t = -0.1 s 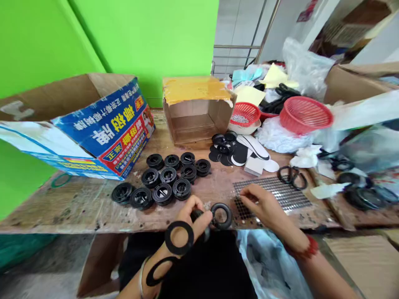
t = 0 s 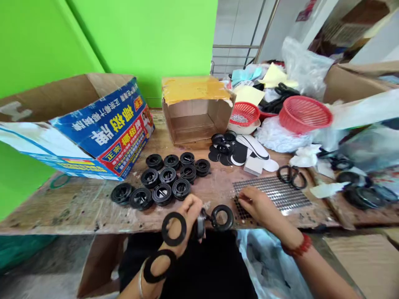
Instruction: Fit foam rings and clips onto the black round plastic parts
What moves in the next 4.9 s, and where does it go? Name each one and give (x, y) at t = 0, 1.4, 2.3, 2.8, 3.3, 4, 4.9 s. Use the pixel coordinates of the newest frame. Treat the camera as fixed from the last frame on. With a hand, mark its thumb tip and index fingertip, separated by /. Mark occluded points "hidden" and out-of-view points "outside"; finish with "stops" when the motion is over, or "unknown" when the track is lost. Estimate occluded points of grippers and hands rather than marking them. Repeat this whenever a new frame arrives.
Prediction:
black round plastic part with hinged ring: (204, 223) (198, 217) (198, 211) (201, 216) (201, 216) (201, 216) (190, 215)
left hand: (204, 197)/(200, 208) (197, 196)/(204, 208) (184, 183)/(195, 199) (191, 193)/(196, 204) (192, 193)/(198, 205) unknown
right hand: (240, 198)/(240, 203) (208, 223)/(198, 211) (232, 194)/(230, 198) (217, 207)/(214, 211) (219, 208)/(215, 213) (217, 207)/(215, 211) (217, 203)/(210, 207)

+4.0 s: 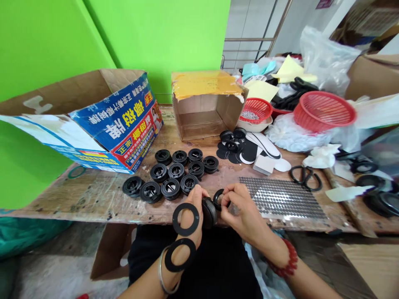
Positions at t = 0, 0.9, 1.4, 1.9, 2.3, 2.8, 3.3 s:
black round plastic part with hinged ring: (209, 212) (199, 210) (202, 240) (202, 236) (206, 189) (210, 182) (209, 181)
black round plastic part with hinged ring: (227, 138) (227, 138) (227, 138) (227, 138) (227, 138) (228, 137) (225, 154)
right hand: (225, 204)/(224, 208) (226, 200)/(219, 204) (211, 206)/(212, 220) (209, 215)/(192, 220) (206, 169)/(208, 177) (234, 147)/(233, 146) (241, 163)/(235, 164)

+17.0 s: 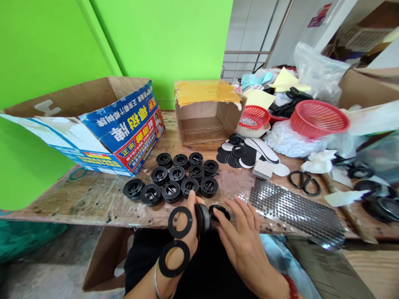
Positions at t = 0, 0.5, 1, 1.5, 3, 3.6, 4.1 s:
black round plastic part with hinged ring: (204, 218) (202, 219) (210, 237) (202, 244) (212, 201) stops
black round plastic part with hinged ring: (236, 142) (236, 142) (236, 142) (236, 142) (236, 142) (197, 214) (199, 221)
left hand: (172, 212)/(180, 199) (188, 214)/(188, 201) (193, 209)/(191, 208) (196, 212)/(202, 208) (202, 211)/(212, 203) (206, 216)/(202, 205) (187, 188)/(200, 215)
right hand: (225, 224)/(213, 210) (229, 226)/(216, 214) (238, 222)/(224, 206) (211, 223)/(200, 207) (242, 149)/(237, 147) (225, 211)/(217, 211) (255, 203)/(253, 207)

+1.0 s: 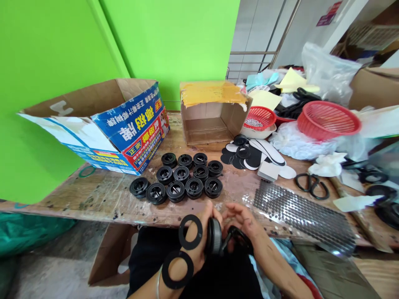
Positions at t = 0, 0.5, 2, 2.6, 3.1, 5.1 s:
black round plastic part with hinged ring: (215, 237) (206, 243) (217, 201) stops
black round plastic part with hinged ring: (241, 143) (241, 143) (241, 143) (203, 212) (204, 220) (203, 223)
left hand: (198, 208)/(196, 207) (201, 211)/(206, 208) (207, 211)/(216, 203) (211, 215)/(207, 204) (193, 187)/(205, 214) (199, 194)/(202, 216)
right hand: (243, 223)/(229, 206) (216, 222)/(205, 207) (247, 150)/(242, 148) (231, 212)/(221, 211) (260, 205)/(258, 209) (260, 198)/(258, 203)

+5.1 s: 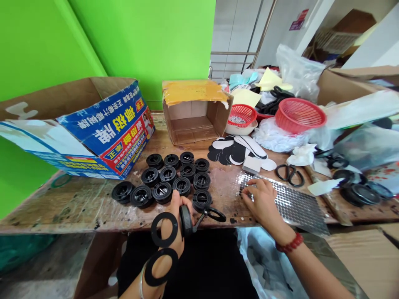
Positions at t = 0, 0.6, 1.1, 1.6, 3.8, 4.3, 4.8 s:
black round plastic part with hinged ring: (186, 221) (189, 221) (197, 227) (191, 223) (195, 228) (195, 228) hidden
right hand: (245, 190)/(243, 196) (236, 196)/(235, 200) (213, 213)/(213, 221) (218, 219)/(209, 219) (213, 238)/(199, 222) (214, 235)/(201, 222) (219, 240)/(203, 228)

